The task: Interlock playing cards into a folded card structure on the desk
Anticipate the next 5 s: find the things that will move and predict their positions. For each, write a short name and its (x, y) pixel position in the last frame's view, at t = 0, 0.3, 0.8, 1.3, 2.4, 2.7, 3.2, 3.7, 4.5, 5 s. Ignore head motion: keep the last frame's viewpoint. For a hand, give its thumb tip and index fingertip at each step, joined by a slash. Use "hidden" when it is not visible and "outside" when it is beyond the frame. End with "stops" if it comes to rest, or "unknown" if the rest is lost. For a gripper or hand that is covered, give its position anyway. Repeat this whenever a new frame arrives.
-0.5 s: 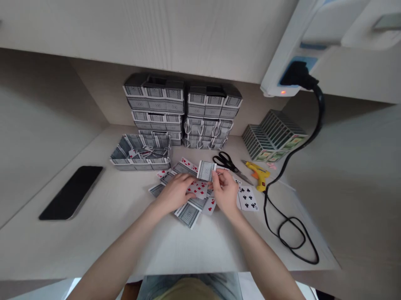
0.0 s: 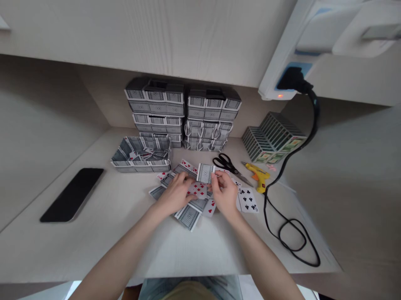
folded ten of diamonds card: (206, 173) (205, 174) (209, 172) (206, 177) (201, 176) (198, 174) (197, 183) (200, 178) stops
five of diamonds card: (198, 191) (197, 190) (192, 184) (189, 174) (184, 181) (184, 182) (187, 187) (195, 178) (197, 179) (198, 181)
left hand: (196, 197)/(195, 183) (196, 196)/(194, 182) (193, 185)/(192, 178) (186, 171)/(182, 172) (184, 172)/(186, 169) (182, 167)/(183, 164) (185, 170)/(186, 168) (191, 174)/(191, 173) (193, 177)/(193, 173) (195, 178)/(195, 174)
right hand: (213, 176)/(212, 174) (213, 176)/(212, 174) (216, 174)/(215, 173) (204, 183)/(205, 174) (210, 179)/(204, 176) (205, 180)/(204, 185) (194, 191)/(196, 196) (204, 181)/(204, 186) (204, 180)/(202, 181) (203, 181)/(202, 180)

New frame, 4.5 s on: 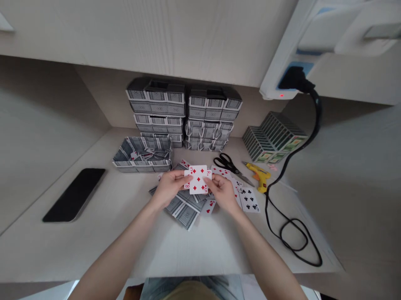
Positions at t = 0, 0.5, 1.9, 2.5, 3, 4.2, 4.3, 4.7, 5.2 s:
folded ten of diamonds card: (201, 178) (202, 180) (207, 179) (206, 180) (206, 182) (207, 183) (206, 184) (211, 178) (208, 182)
left hand: (194, 177)/(194, 173) (196, 178)/(196, 174) (197, 183)/(199, 179) (198, 183)/(199, 182) (198, 182)/(198, 185) (193, 179)/(189, 192) (193, 178)/(187, 192) (196, 180)/(192, 191) (196, 179)/(188, 192)
right hand: (205, 180)/(204, 181) (204, 181)/(203, 180) (205, 181)/(206, 183) (204, 182)/(208, 186) (203, 184)/(207, 185) (200, 187)/(203, 188) (199, 187)/(202, 188) (205, 181)/(206, 181) (201, 184)/(201, 185)

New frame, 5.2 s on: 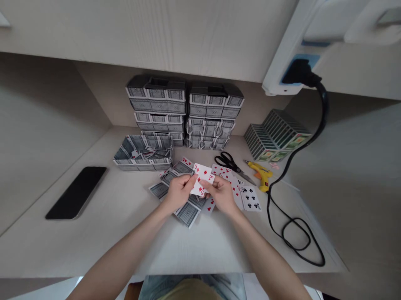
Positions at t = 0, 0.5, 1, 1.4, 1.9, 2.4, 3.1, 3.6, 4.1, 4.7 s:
folded ten of diamonds card: (209, 180) (215, 174) (213, 175) (210, 178) stops
left hand: (197, 177)/(189, 191) (198, 177)/(196, 188) (198, 178)/(191, 189) (197, 178)/(195, 184) (197, 178)/(196, 184) (195, 178)/(195, 180) (200, 186)/(200, 190) (200, 187)/(200, 192) (200, 187)/(200, 191) (201, 188)/(203, 187)
right hand: (201, 182)/(202, 184) (207, 177)/(207, 178) (206, 178)/(206, 176) (203, 182)/(202, 179) (202, 183)/(203, 182) (207, 179)/(206, 180) (211, 178)/(210, 171) (214, 177)/(210, 174) (213, 178)/(209, 177) (209, 182)/(207, 183)

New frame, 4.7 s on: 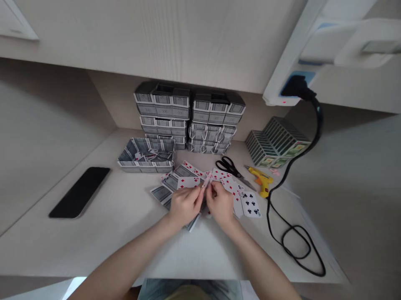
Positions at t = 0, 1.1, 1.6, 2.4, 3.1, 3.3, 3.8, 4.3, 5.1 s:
five of diamonds card: (206, 182) (199, 181) (202, 187) (203, 188) (201, 192) stops
left hand: (202, 192)/(203, 191) (197, 180)/(189, 190) (200, 186)/(194, 195) (200, 186)/(194, 198) (195, 185)/(197, 182) (195, 184)/(195, 184) (195, 182)/(195, 186) (195, 182)/(194, 187) (195, 183)/(193, 189)
right hand: (210, 186)/(208, 187) (213, 179)/(211, 187) (207, 183)/(208, 189) (209, 184)/(208, 194) (206, 189)/(205, 200) (206, 187)/(205, 197) (208, 186)/(205, 182) (207, 187)/(205, 184) (207, 189)/(204, 186)

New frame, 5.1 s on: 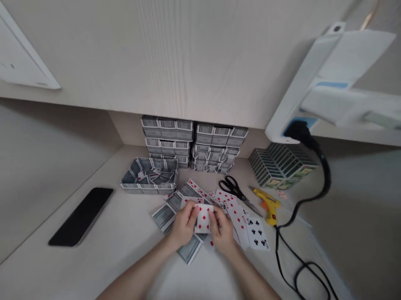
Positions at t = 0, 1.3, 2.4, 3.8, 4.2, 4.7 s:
left hand: (198, 209)/(197, 215) (199, 211)/(201, 211) (199, 210)/(201, 210) (198, 212)/(201, 203) (199, 211)/(203, 208) (198, 212)/(203, 213)

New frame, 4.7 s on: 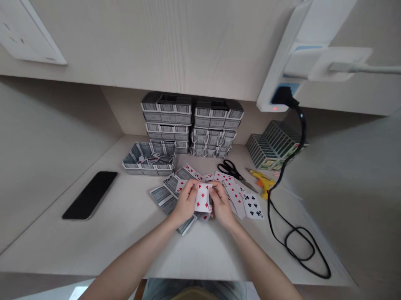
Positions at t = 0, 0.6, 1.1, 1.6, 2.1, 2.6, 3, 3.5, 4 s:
left hand: (197, 187)/(202, 188) (197, 191)/(201, 193) (203, 190)/(202, 191) (200, 192)/(201, 188) (203, 189)/(202, 195) (203, 193)/(203, 198) (198, 186)/(194, 198) (203, 190)/(196, 200) (201, 188)/(194, 201)
right hand: (211, 189)/(208, 188) (211, 193)/(212, 195) (210, 192)/(212, 194) (207, 190)/(207, 191) (208, 190)/(211, 191) (204, 195)/(207, 196) (207, 191)/(208, 200) (205, 194)/(211, 206) (203, 196)/(209, 208)

